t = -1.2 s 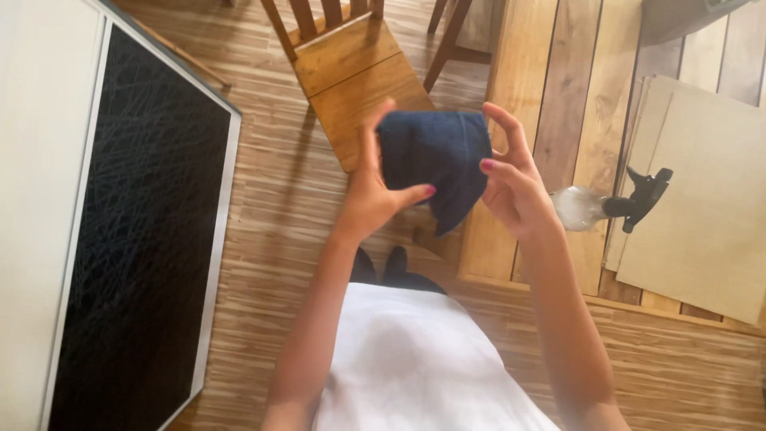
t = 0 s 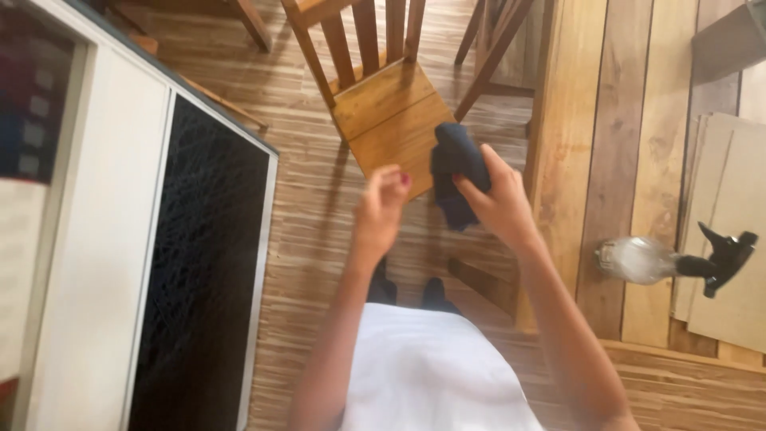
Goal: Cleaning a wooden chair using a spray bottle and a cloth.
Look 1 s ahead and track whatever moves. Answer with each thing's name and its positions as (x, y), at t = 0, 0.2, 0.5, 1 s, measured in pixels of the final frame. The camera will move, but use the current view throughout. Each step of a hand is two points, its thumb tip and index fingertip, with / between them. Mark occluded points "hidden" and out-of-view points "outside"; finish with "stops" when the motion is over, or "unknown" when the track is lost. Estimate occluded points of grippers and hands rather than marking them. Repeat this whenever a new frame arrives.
dark blue cloth: (458, 174) (419, 176) (404, 158) (389, 151)
left hand: (404, 181)/(398, 170) (410, 171)/(409, 164) (397, 165)/(401, 161) (372, 170)/(384, 167)
right hand: (457, 176)/(470, 160) (429, 185)/(440, 171) (405, 160)/(424, 123) (380, 149)/(399, 126)

